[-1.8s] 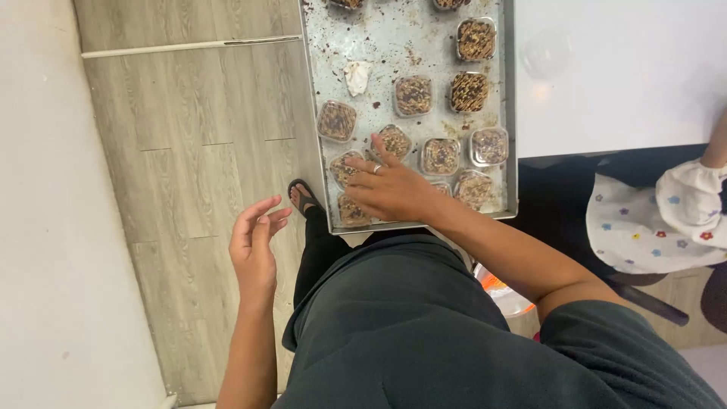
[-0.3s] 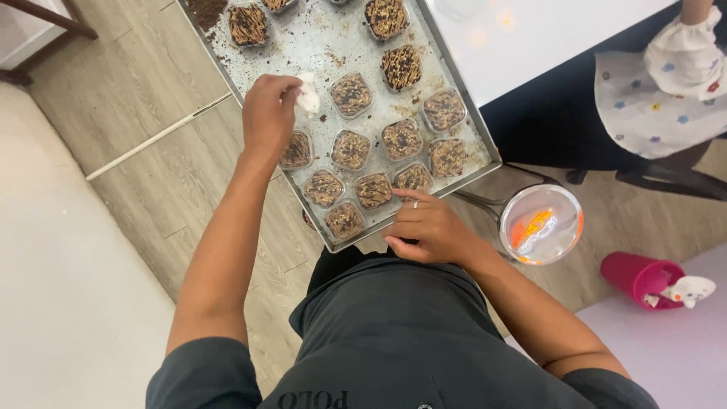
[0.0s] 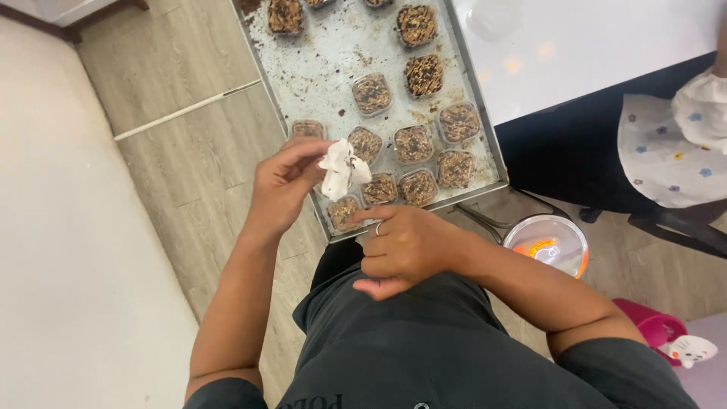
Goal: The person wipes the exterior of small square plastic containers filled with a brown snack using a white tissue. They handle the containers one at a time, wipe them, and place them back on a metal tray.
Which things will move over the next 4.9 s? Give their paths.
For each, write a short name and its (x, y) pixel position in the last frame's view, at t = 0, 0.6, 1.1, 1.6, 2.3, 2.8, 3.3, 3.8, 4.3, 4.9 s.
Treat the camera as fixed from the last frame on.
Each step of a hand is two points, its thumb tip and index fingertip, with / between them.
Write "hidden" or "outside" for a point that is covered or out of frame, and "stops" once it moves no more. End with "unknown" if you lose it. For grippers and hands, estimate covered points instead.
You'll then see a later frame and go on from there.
crumpled white tissue: (342, 168) (250, 264) (189, 241) (327, 206) (511, 52) (498, 41) (452, 57) (443, 65) (464, 84) (302, 236)
square plastic container of drizzled brown snack: (423, 75) (423, 75) (423, 75) (423, 75) (423, 75) (423, 75) (423, 75) (418, 83) (406, 101) (235, 193)
lidded square plastic container of brown snack: (371, 94) (371, 94) (371, 94) (371, 94) (376, 98) (355, 105) (349, 103) stops
left hand: (328, 162)/(334, 146) (258, 259)/(275, 246) (195, 236)/(202, 230) (325, 217)/(312, 169) (387, 120)/(371, 70) (356, 126)/(353, 81) (390, 74)/(390, 80) (383, 86)/(396, 95) (381, 110)/(379, 102) (194, 194)/(241, 169)
right hand: (352, 283)/(380, 268) (244, 342)/(273, 318) (264, 288)/(268, 287) (347, 203)/(346, 200) (522, 47)/(508, 54) (511, 36)/(500, 41) (464, 55)/(457, 59) (454, 63)/(447, 66) (470, 71)/(456, 84) (311, 220)/(312, 209)

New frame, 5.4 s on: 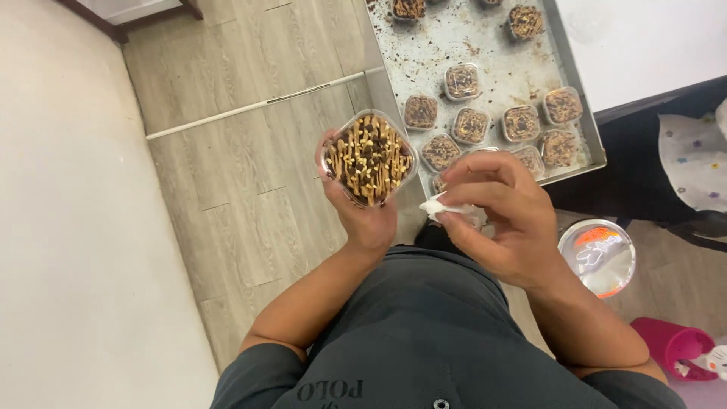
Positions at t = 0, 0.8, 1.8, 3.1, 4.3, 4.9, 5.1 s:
crumpled white tissue: (443, 207) (437, 213) (465, 206) (502, 213) (491, 192) (479, 202) (472, 204)
square plastic container of drizzled brown snack: (368, 158) (372, 157) (363, 141) (431, 148) (429, 171) stops
left hand: (324, 176)/(332, 137) (317, 193)/(326, 141) (335, 179)/(306, 133) (451, 187)/(397, 104) (452, 207)/(397, 127) (459, 203)/(402, 128) (458, 202)/(400, 130)
right hand: (440, 211)/(440, 198) (420, 195)/(417, 203) (465, 182)/(459, 175) (501, 191)/(504, 175) (490, 192)/(555, 179) (479, 201)/(520, 205) (476, 205)/(509, 207)

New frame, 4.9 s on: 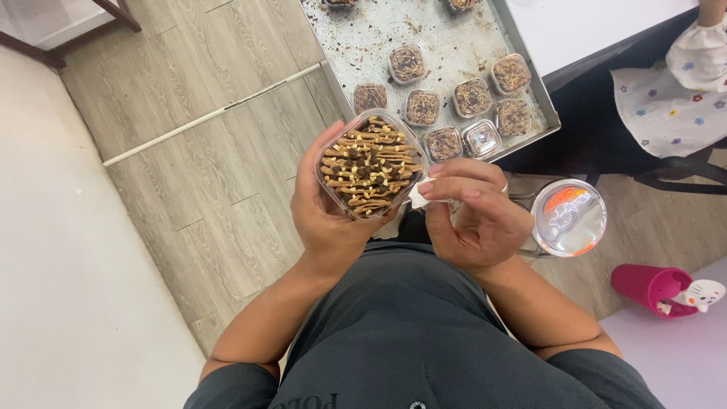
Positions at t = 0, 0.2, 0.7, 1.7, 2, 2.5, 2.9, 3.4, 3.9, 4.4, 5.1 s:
crumpled white tissue: (425, 193) (420, 196) (409, 213) (434, 200) (449, 186) (465, 164) (449, 177) (416, 185) (410, 192) (408, 201) (414, 190)
square plastic container of drizzled brown snack: (370, 166) (369, 170) (375, 172) (364, 142) (378, 141) (386, 142) (364, 162) (357, 157) (362, 164) (362, 164) (360, 145)
left hand: (406, 198)/(333, 129) (404, 197)/(329, 131) (404, 195)/(334, 139) (404, 166)/(329, 108) (417, 170)/(344, 105) (394, 181)/(357, 111) (398, 207)/(354, 115) (398, 197)/(350, 118) (398, 196)/(341, 124) (402, 187)/(338, 123) (397, 168)/(332, 105)
right hand: (427, 192)/(463, 192) (426, 195)/(454, 195) (420, 211)/(438, 214) (449, 191)/(478, 147) (463, 180)/(482, 134) (478, 159)/(494, 120) (464, 169)/(484, 126) (421, 183)/(461, 140) (421, 190)/(443, 171) (417, 203)/(442, 185) (424, 191)/(469, 161)

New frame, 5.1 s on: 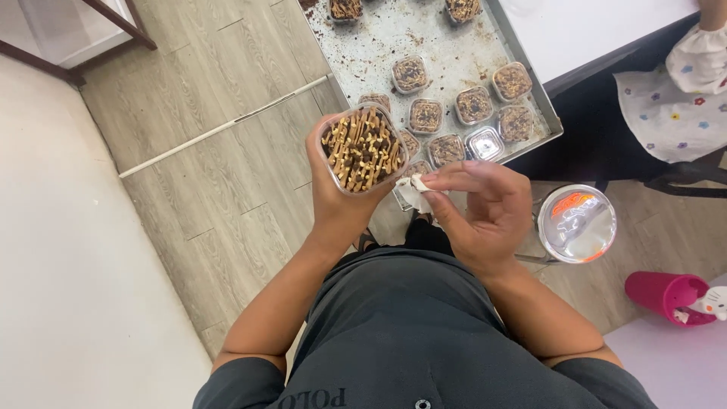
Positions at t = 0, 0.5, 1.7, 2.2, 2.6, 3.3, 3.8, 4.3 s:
crumpled white tissue: (415, 191) (394, 201) (415, 174) (397, 182) (436, 194) (572, 76) (483, 56) (458, 73)
square plastic container of drizzled brown snack: (362, 149) (371, 148) (362, 154) (353, 149) (331, 134) (389, 144) (402, 107) (400, 132)
left hand: (399, 170)/(336, 111) (404, 171)/(340, 115) (395, 171)/(325, 126) (399, 171)/(316, 128) (363, 146)/(293, 112) (412, 166)/(379, 116) (435, 121)/(383, 89) (434, 139)/(384, 119)
right hand: (425, 193)/(468, 162) (398, 205)/(439, 178) (429, 156)/(460, 149) (409, 168)/(441, 161) (452, 184)/(477, 171) (589, 69)/(611, 37) (481, 45)/(476, 28) (512, 20)/outside

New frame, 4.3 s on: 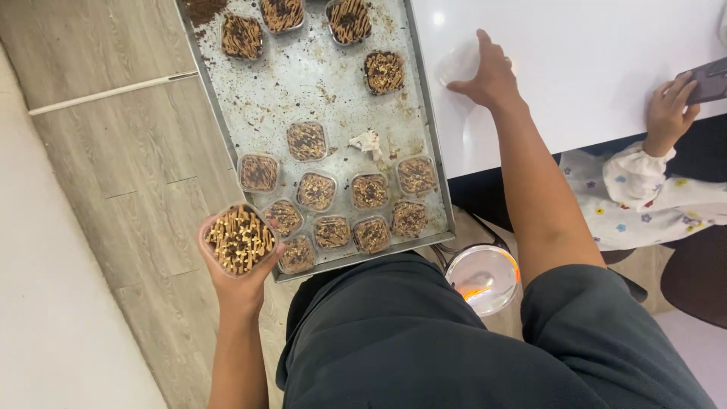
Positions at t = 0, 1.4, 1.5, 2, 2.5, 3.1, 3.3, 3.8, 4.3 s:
square plastic container of drizzled brown snack: (240, 239) (242, 343) (248, 352) outside outside outside outside outside outside
clear square plastic lid: (460, 66) (249, 374) (255, 384) outside outside outside outside outside outside
left hand: (282, 249)/(224, 220) (256, 366)/(245, 309) (262, 376)/(253, 322) outside/(365, 373) outside/(444, 382) outside/(444, 375) outside/(451, 387) (428, 398)/(442, 390) outside
right hand: (449, 85)/(483, 31) (236, 403)/(236, 343) (241, 407)/(244, 353) outside/(348, 404) outside outside/(447, 402) outside/(448, 401) outside/(474, 404) outside/(436, 408)

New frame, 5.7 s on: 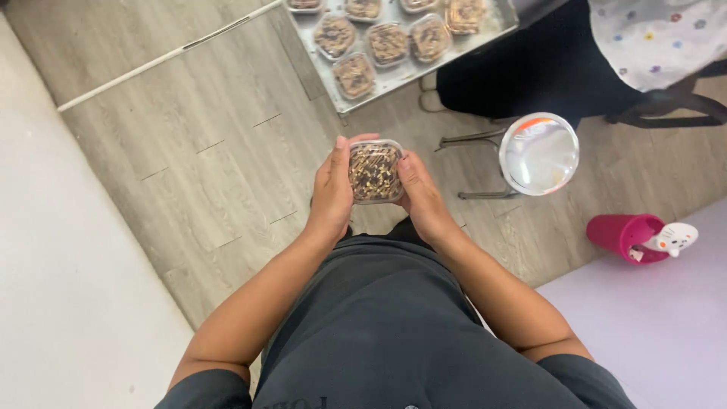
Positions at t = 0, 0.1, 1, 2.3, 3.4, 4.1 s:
square plastic container of drizzled brown snack: (375, 172) (346, 174) (296, 141) outside outside outside
clear square plastic lid: (375, 172) (346, 174) (296, 141) outside outside outside
left hand: (341, 137)/(380, 134) (302, 143)/(349, 139) (261, 110)/(295, 109) outside (243, 5)/(222, 4) (187, 44)/(192, 35)
right hand: (402, 159)/(385, 151) (368, 167)/(362, 154) (299, 110)/(295, 126) outside outside outside

